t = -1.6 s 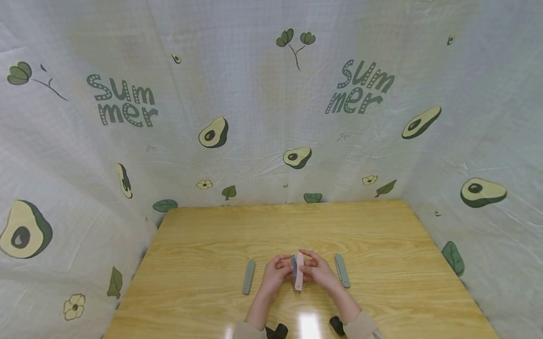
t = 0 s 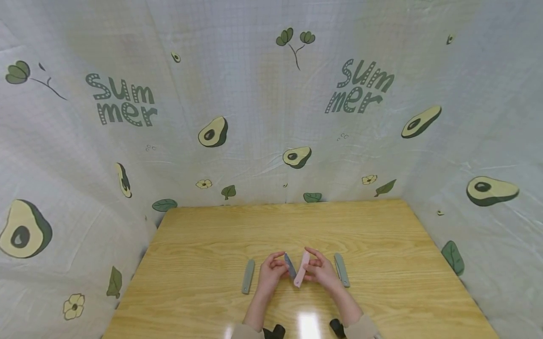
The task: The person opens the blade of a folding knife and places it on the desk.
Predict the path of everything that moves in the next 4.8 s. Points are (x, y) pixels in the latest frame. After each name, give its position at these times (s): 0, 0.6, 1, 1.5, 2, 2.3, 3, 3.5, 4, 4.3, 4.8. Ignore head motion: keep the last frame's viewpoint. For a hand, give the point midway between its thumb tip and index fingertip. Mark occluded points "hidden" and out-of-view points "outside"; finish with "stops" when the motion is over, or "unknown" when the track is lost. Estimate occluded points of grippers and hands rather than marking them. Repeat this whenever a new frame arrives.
pink folding knife: (301, 271) (302, 271) (302, 270) (302, 270) (302, 268) (302, 268) (303, 265) (302, 261) (301, 258) stops
left hand: (288, 264) (286, 261) (285, 261) (283, 260) (282, 259) (281, 259) (281, 258) (278, 258) (277, 260) stops
right hand: (308, 261) (310, 260) (312, 260) (314, 260) (316, 258) (316, 258) (320, 256) stops

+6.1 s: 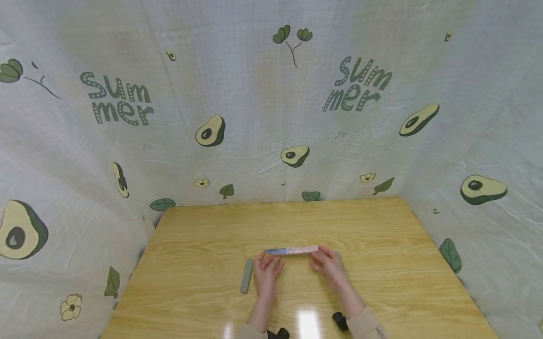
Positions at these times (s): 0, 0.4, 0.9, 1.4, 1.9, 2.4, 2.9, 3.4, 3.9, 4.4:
gray-green folding knife: (246, 276) (246, 276) (246, 276) (246, 276) (246, 276) (246, 276) (248, 276) (248, 277) (256, 274) (266, 270)
left hand: (271, 259) (272, 262) (273, 262) (267, 260) (240, 264) (238, 270) (240, 271) (242, 271) (251, 268) (264, 264)
right hand: (319, 253) (317, 254) (317, 257) (309, 257) (274, 265) (261, 266) (256, 268) (256, 269) (257, 265) (268, 260)

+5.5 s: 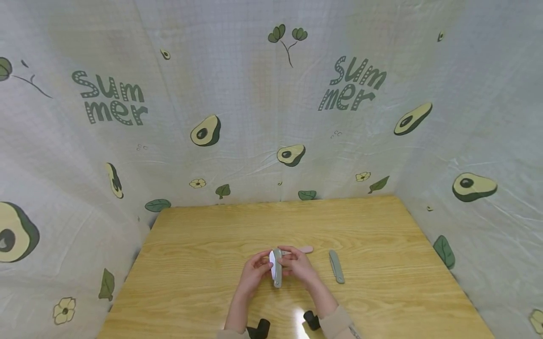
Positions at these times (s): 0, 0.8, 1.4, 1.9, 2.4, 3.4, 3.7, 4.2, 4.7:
gray-green folding knife: (277, 268) (279, 269) (281, 269) (282, 269) (282, 269) (286, 266) (287, 265) stops
left hand: (272, 260) (272, 261) (270, 260) (269, 260) (268, 260) (264, 259) stops
right hand: (280, 258) (284, 256) (286, 255) (288, 254) (291, 254) (297, 251) (300, 251) (302, 253) (306, 254)

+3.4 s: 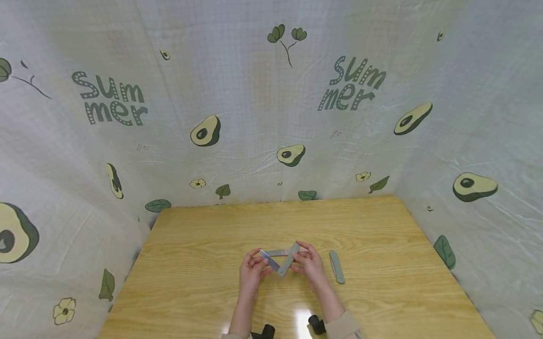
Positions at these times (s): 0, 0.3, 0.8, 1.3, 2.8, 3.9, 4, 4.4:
gray-green folding knife: (286, 266) (287, 265) (288, 264) (288, 262) (289, 255) (288, 258) (289, 259) (289, 263)
left hand: (264, 259) (264, 258) (263, 257) (262, 256) (263, 261) (261, 266) (263, 267) (264, 271)
right hand: (297, 251) (300, 252) (302, 253) (306, 254) (312, 254) (314, 258) (316, 259) (316, 266)

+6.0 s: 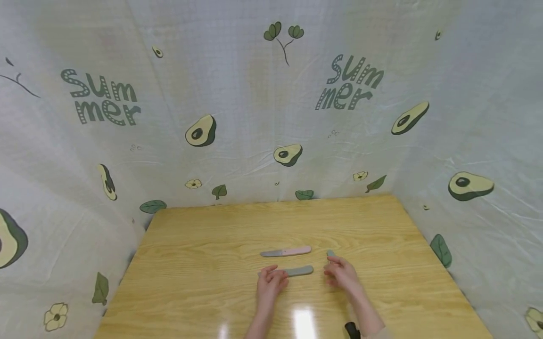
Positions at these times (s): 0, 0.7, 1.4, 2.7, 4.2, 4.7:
gray-green folding knife: (331, 254) (331, 254) (337, 267) (312, 275) (304, 277) (303, 277)
left hand: (281, 274) (330, 264) (333, 261) (310, 266) (298, 271) (294, 269)
right hand: (331, 266) (349, 259) (345, 260) (315, 264) (307, 263) (309, 261)

